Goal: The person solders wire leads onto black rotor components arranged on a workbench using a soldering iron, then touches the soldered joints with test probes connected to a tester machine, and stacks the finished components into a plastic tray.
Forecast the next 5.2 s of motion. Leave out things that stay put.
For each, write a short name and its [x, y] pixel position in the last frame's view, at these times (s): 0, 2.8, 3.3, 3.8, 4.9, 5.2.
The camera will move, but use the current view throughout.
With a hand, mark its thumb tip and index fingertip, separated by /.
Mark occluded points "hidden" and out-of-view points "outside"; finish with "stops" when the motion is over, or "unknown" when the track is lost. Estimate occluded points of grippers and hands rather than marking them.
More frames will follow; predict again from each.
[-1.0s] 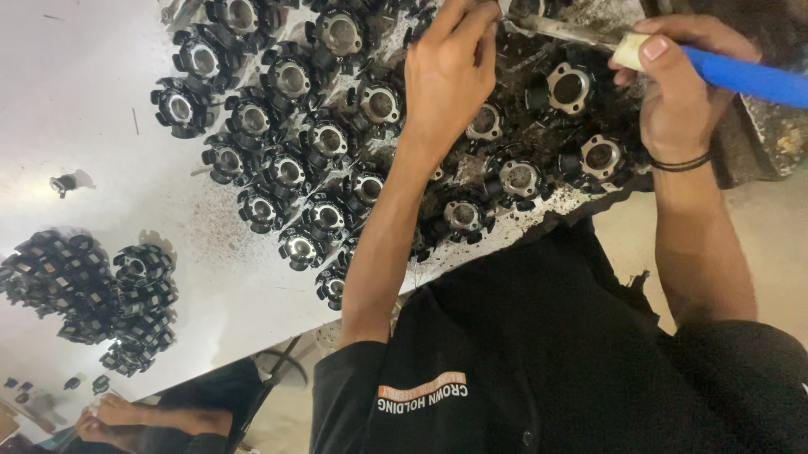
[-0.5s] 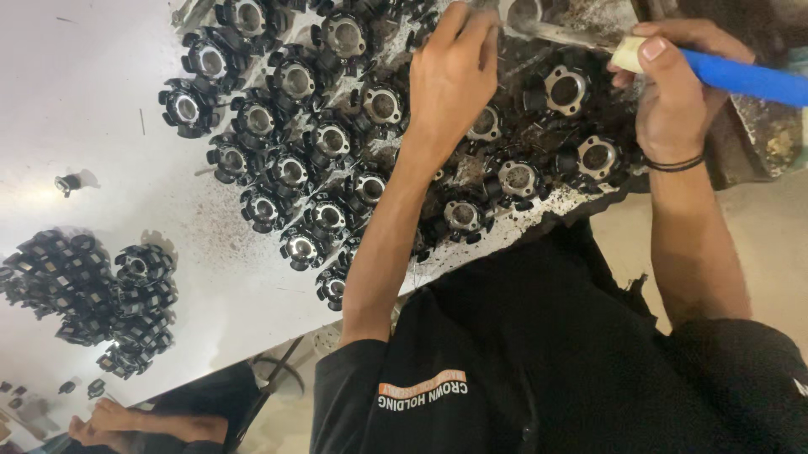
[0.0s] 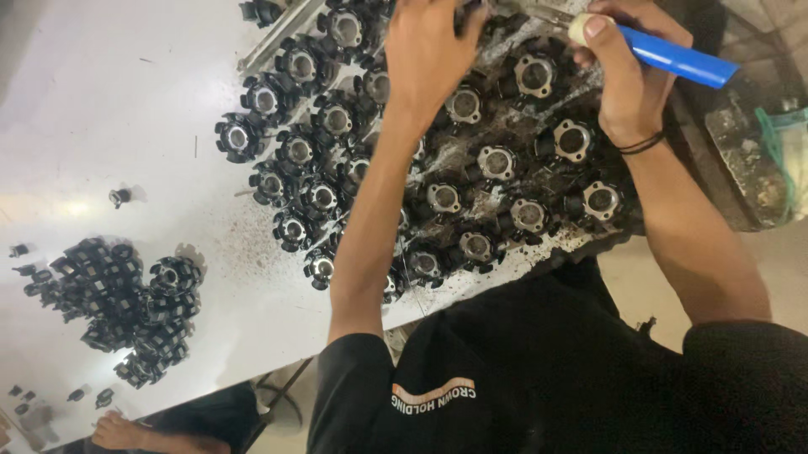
blue-handled soldering iron: [627, 42] outside outside outside outside outside
thin piece of solder wire: hidden hidden hidden hidden [390, 149] [449, 245]
right hand: [598, 24]/[593, 19] outside outside outside outside outside

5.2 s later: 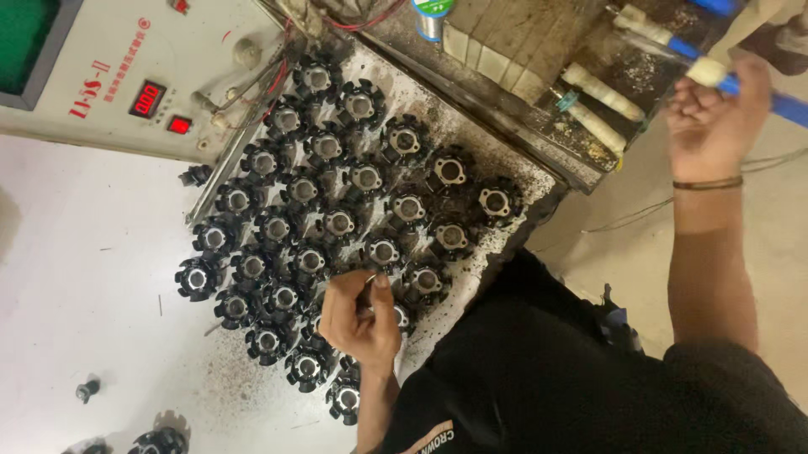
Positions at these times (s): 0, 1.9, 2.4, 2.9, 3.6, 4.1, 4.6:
blue-handled soldering iron: [730, 84] [647, 51] stops
thin piece of solder wire: [370, 280] [235, 420] stops
white test probes with red leads: hidden hidden hidden hidden outside [604, 89] [593, 111]
left hand: [377, 274]/[372, 272] outside/[336, 426] [284, 443]/outside [344, 254]/[278, 227] [551, 282]/[561, 234] [229, 390]/[203, 392] [267, 397]/[239, 416]

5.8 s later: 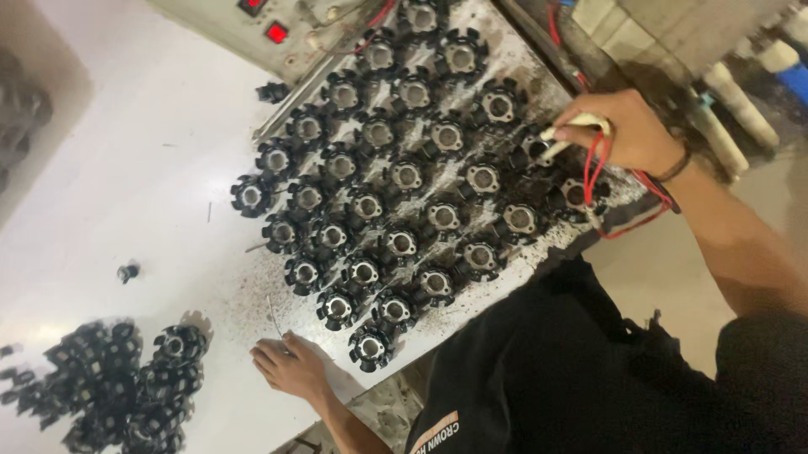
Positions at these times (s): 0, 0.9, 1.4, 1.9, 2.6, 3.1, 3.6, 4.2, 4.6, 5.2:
white test probes with red leads: [578, 125] [527, 35] outside outside [440, 53] [469, 95] [487, 123] [513, 161] [563, 205] [558, 202]
left hand: [287, 334]/[259, 341] [285, 357]/[283, 356] [287, 359]/[284, 355] [290, 357]/[287, 358] [291, 358]/[285, 357] [287, 356]/[283, 354] [287, 357]/[284, 355] [287, 364]/[290, 360] [283, 356]/[282, 356] [291, 352]/[288, 351]
right hand: [560, 136]/[560, 123] [507, 59]/[511, 47] [472, 8]/outside outside [426, 61]/[429, 52] [460, 104]/[460, 93] [475, 137]/[476, 126] [507, 181]/[502, 166] [548, 219]/[544, 203] [554, 211]/[548, 197]

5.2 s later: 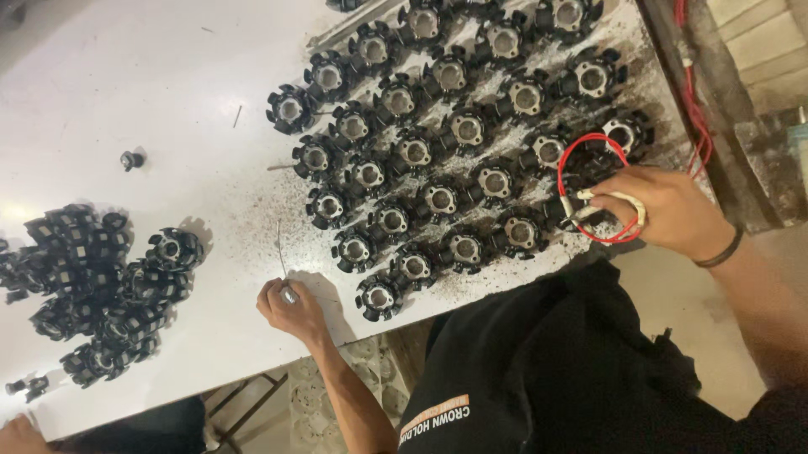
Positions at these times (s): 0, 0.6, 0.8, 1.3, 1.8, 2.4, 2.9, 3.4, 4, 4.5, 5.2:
white test probes with red leads: [611, 201] [560, 226] [559, 214] [526, 167] [502, 107] [484, 29] outside [441, 24] [426, 73] [441, 126] [486, 206]
right hand: [604, 209]/[602, 193] [541, 238]/[539, 223] [540, 222]/[538, 206] [513, 176]/[509, 164] [489, 117]/[490, 104] [475, 46]/[473, 34] outside unknown

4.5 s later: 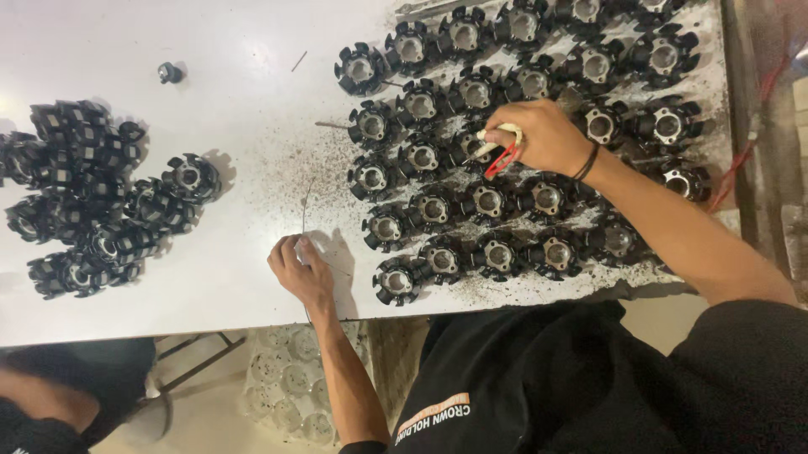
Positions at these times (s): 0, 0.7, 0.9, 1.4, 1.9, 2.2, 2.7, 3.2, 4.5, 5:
white test probes with red leads: [502, 132] [528, 221] [539, 256] [536, 250] [481, 245] [477, 249] [475, 190] [471, 144] [456, 57] [444, 15]
left hand: [304, 238]/[299, 237] [306, 261]/[300, 248] outside/[387, 410] [517, 410]/[520, 428] [457, 408]/[457, 417] [460, 388]/[460, 391] [465, 376]/[463, 366] [475, 364]/[471, 344] [337, 277]/[316, 272] [335, 279]/[319, 272]
right hand: [482, 138]/[488, 129] [512, 226]/[514, 213] [526, 262]/[520, 249] [523, 255]/[525, 244] [468, 261]/[463, 244] [464, 260]/[460, 248] [463, 202]/[461, 190] [456, 158]/[457, 148] [448, 65]/[448, 55] [435, 25]/[435, 12]

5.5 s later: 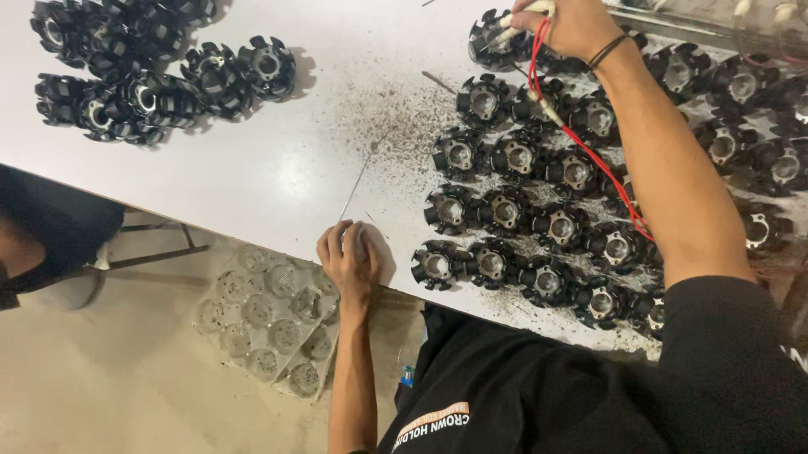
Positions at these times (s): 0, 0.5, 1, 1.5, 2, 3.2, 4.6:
white test probes with red leads: [528, 13] [508, 82] [496, 143] [484, 200] [485, 240] hidden hidden
clear plastic tray: [268, 315] [268, 315] [268, 315] [268, 315] [268, 315] [268, 315] [303, 215]
black rotor component: [495, 40] [495, 40] [495, 40] [495, 40] [495, 40] [495, 40] [479, 59]
left hand: [364, 238]/[358, 223] [361, 237]/[357, 225] [359, 232]/[354, 223] [357, 233]/[353, 224] [359, 229]/[354, 221] [367, 265]/[335, 252] [460, 192]/[464, 172]
right hand: [517, 20]/[520, 10] [493, 90]/[500, 79] [479, 147]/[483, 137] [466, 204]/[468, 193] [465, 245]/[466, 233] outside [463, 68]/[477, 14]

